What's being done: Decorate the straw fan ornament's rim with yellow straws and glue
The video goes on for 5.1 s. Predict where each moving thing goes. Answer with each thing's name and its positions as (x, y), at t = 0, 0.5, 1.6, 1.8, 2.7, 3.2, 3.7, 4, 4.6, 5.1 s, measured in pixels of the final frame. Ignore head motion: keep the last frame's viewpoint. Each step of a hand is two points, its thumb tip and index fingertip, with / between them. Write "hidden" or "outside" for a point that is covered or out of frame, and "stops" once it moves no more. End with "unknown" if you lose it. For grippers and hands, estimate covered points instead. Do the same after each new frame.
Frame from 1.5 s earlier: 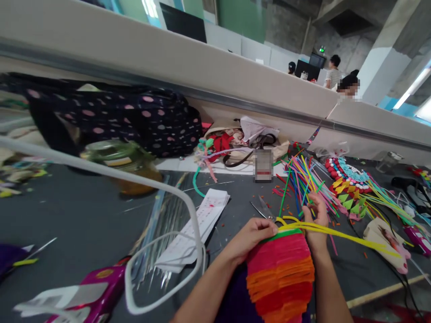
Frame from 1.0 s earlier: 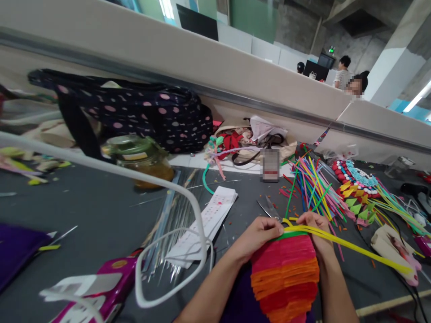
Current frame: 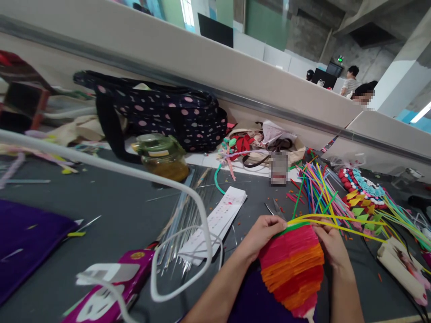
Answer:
striped straw fan ornament: (292, 267) (290, 269) (294, 287) (294, 288) (294, 287) (293, 287) (293, 287) (293, 286) (292, 276) (292, 274)
bunch of yellow straws: (330, 221) (325, 223) (338, 265) (339, 265) (336, 260) (334, 261) (335, 258) (347, 264) (339, 255) (337, 256)
left hand: (291, 226)/(288, 232) (290, 227)/(287, 234) (297, 236)/(297, 240) (297, 237)/(296, 239) (295, 241)/(292, 238) unknown
right hand: (312, 226)/(308, 222) (322, 239)/(322, 247) (303, 235)/(297, 242) (304, 235)/(298, 243) (303, 235)/(299, 239) (302, 235)/(297, 239) (301, 235)/(295, 239) (300, 234)/(294, 238) (296, 232)/(292, 236) (296, 232)/(292, 235)

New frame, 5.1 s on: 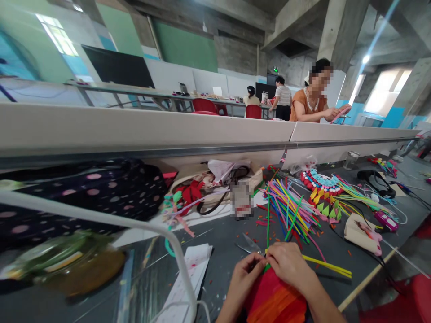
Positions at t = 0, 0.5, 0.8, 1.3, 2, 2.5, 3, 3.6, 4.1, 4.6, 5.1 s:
striped straw fan ornament: (276, 301) (277, 313) stops
bunch of yellow straws: (310, 259) (311, 263) (312, 261) (312, 260) (311, 260) (311, 260) (310, 260) (315, 264) (318, 264) (319, 269) (318, 268)
right hand: (270, 258)/(269, 262) (271, 259)/(270, 263) (272, 259)/(270, 263) (271, 258)/(270, 262) (271, 258)/(270, 262) (271, 259)/(269, 262) (271, 259)/(269, 263) (277, 256)/(273, 261) (279, 256)/(275, 261) stops

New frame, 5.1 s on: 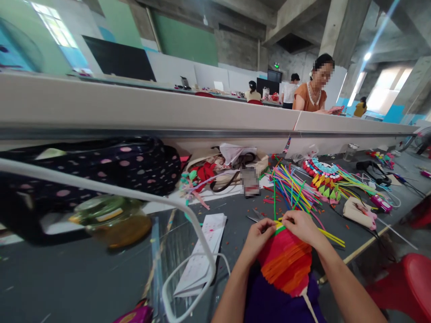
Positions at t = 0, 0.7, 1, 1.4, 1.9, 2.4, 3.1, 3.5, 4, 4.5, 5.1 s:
bunch of yellow straws: (319, 231) (321, 234) (322, 233) (323, 228) (323, 228) (321, 229) (294, 218) (294, 220) (294, 220) (298, 222) (299, 222)
right hand: (286, 222)/(283, 226) (288, 222)/(286, 228) (288, 223)/(286, 228) (289, 223)/(286, 228) (287, 223)/(284, 229) (286, 223)/(283, 229) (293, 221)/(291, 227) (295, 222)/(294, 225) (297, 222)/(294, 226) (302, 224)/(299, 228) (302, 223)/(299, 228)

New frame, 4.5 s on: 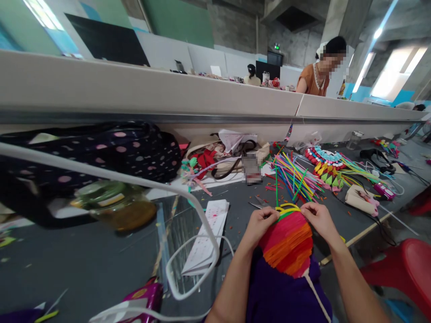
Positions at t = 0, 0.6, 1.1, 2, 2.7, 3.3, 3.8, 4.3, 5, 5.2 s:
bunch of yellow straws: (299, 208) (300, 209) (301, 211) (302, 212) (306, 216) (307, 220) stops
right hand: (303, 210)/(301, 214) (303, 210)/(301, 214) (304, 211)/(301, 215) (305, 214)/(304, 217) (305, 214)/(305, 214) (305, 218)/(307, 218) (309, 225)/(306, 218) (312, 226)/(306, 220) (312, 225)/(306, 224) (309, 228)/(305, 225)

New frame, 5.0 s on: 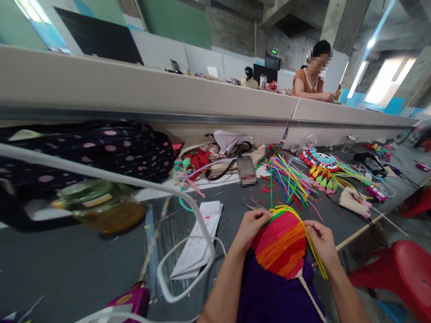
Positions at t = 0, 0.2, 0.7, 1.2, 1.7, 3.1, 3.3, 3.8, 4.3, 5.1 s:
right hand: (306, 226)/(301, 226) (303, 229)/(299, 226) (303, 229)/(300, 225) (304, 228)/(302, 224) (304, 231)/(303, 225) (303, 239)/(301, 231) (303, 242)/(300, 231) (303, 245)/(299, 231) (306, 243)/(299, 233) (303, 240)/(303, 241)

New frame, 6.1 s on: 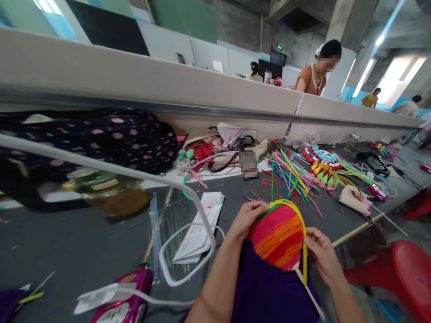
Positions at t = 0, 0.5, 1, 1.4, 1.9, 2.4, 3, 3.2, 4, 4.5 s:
striped straw fan ornament: (277, 237) (279, 241) (279, 239) (271, 232) (270, 236) (268, 237) stops
bunch of yellow straws: (302, 223) (294, 205) (282, 201) (279, 198) (275, 201) (274, 201) (278, 200) (280, 200) (298, 204) (299, 205)
left hand: (270, 208)/(270, 210) (273, 210)/(273, 214) (272, 206)/(274, 211) (264, 203)/(263, 199) (266, 203)/(268, 204) (263, 203)/(267, 206) (261, 205)/(264, 207) stops
right hand: (304, 238)/(301, 234) (297, 213)/(294, 202) (287, 202)/(285, 206) (284, 197)/(284, 200) (280, 200)/(280, 205) (278, 199)/(277, 204) (279, 196)/(276, 198) (281, 194)/(277, 196) (270, 202)/(267, 206) (271, 202)/(269, 207)

